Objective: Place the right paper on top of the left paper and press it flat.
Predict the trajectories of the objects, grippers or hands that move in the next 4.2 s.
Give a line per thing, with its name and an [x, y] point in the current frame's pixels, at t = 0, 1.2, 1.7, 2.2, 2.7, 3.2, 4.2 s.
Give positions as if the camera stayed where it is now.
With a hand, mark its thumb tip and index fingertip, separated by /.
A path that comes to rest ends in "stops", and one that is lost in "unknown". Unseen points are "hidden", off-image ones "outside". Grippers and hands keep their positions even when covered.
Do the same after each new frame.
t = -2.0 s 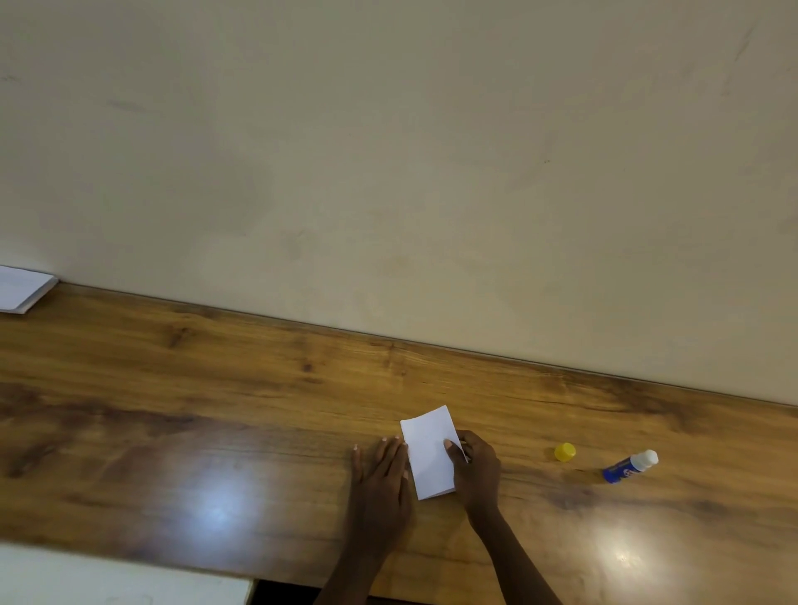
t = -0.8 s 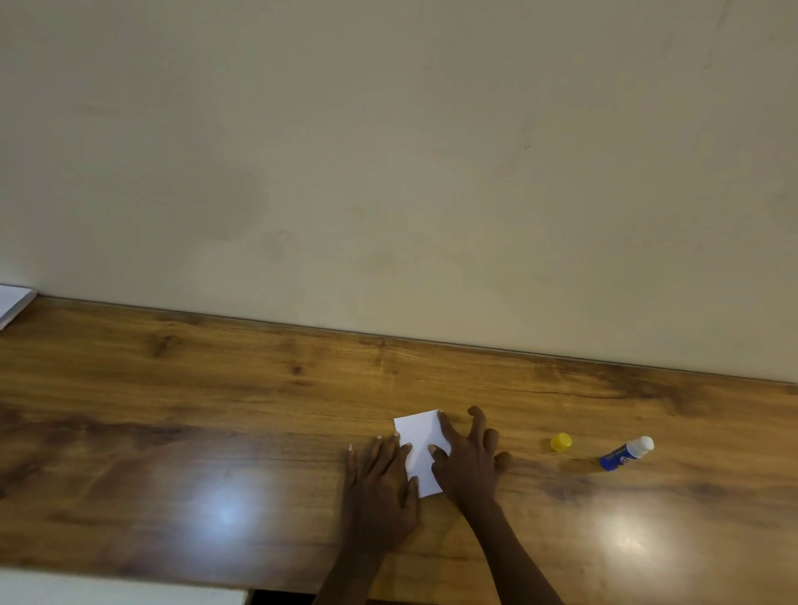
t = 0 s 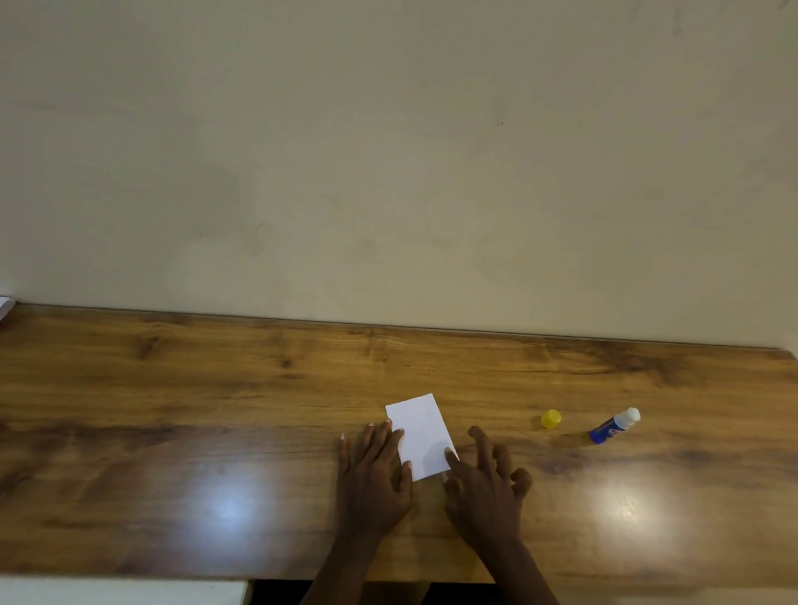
white paper sheet: [421, 437] [417, 435] [427, 437] [446, 391] stops
left hand: [410, 459]/[398, 422] [407, 476]/[383, 422] [405, 469]/[400, 430] [404, 474]/[398, 435] [405, 466]/[399, 430] [406, 462]/[400, 425] [445, 461]/[414, 406]
right hand: [445, 475]/[446, 442] [407, 429]/[398, 409] [428, 427]/[433, 397] [436, 503]/[445, 475] [413, 542]/[431, 524] [420, 458]/[432, 428] [564, 396]/[597, 370]

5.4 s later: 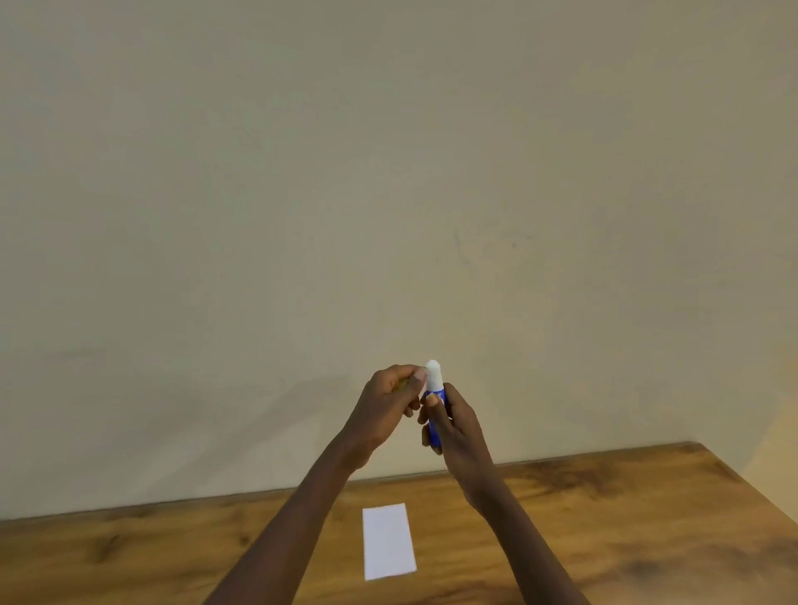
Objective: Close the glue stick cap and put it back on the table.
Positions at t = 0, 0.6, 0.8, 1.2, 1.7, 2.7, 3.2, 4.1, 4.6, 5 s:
blue glue stick: [434, 404] [365, 231] [350, 211] [365, 197] [367, 198] [388, 200] [362, 194] [362, 182] [364, 173] [358, 169]
yellow glue stick cap: [404, 384] [321, 229] hidden hidden hidden hidden hidden hidden hidden hidden
left hand: [422, 371]/[436, 385] [365, 200]/[392, 217] [352, 183]/[380, 204] [356, 168]/[388, 191] [354, 170]/[388, 185] [372, 168]/[402, 194] [349, 162]/[390, 184] [345, 149]/[370, 185] [346, 140]/[373, 176] [342, 129]/[376, 162]
right hand: [424, 395]/[417, 405] [401, 249]/[364, 285] [376, 248]/[354, 250] [400, 227]/[372, 238] [395, 226]/[378, 233] [423, 226]/[386, 254] [407, 218]/[363, 243] [395, 203]/[362, 241] [382, 196]/[375, 243] [400, 200]/[347, 230]

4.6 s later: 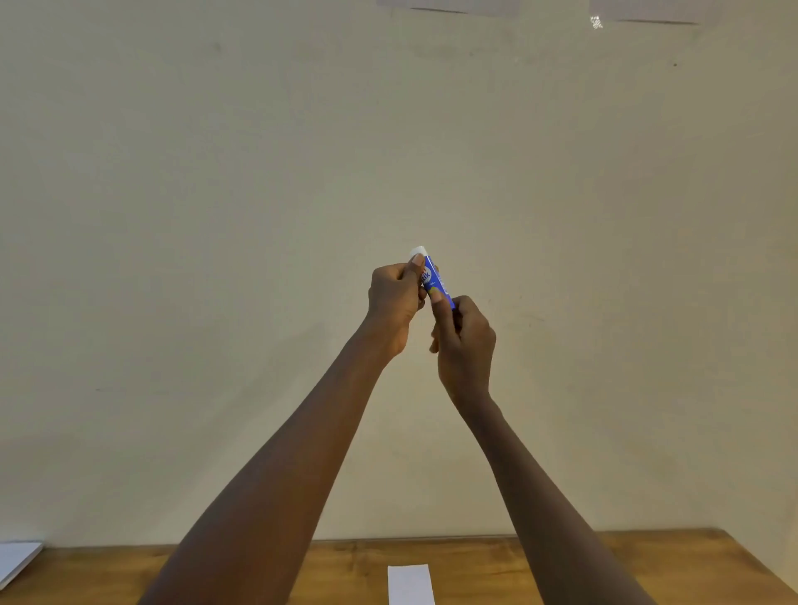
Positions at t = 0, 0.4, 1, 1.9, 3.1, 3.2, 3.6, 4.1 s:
blue glue stick: [433, 279] [431, 279] [418, 284] [426, 278] [448, 409] [466, 452] [500, 562] [501, 578]
yellow glue stick cap: hidden hidden hidden [414, 249] [446, 375] [468, 423] [503, 547] [503, 564]
left hand: [417, 255]/[432, 277] [417, 250]/[437, 270] [402, 258]/[425, 272] [413, 240]/[432, 219] [461, 384]/[451, 343] [468, 424]/[452, 384] [417, 565]/[403, 528] outside/[400, 558]
right hand: [439, 291]/[430, 320] [450, 294]/[417, 312] [449, 292]/[405, 317] [442, 295]/[431, 289] [444, 414]/[449, 425] [456, 452]/[464, 459] [491, 570]/[498, 570] [489, 595]/[501, 576]

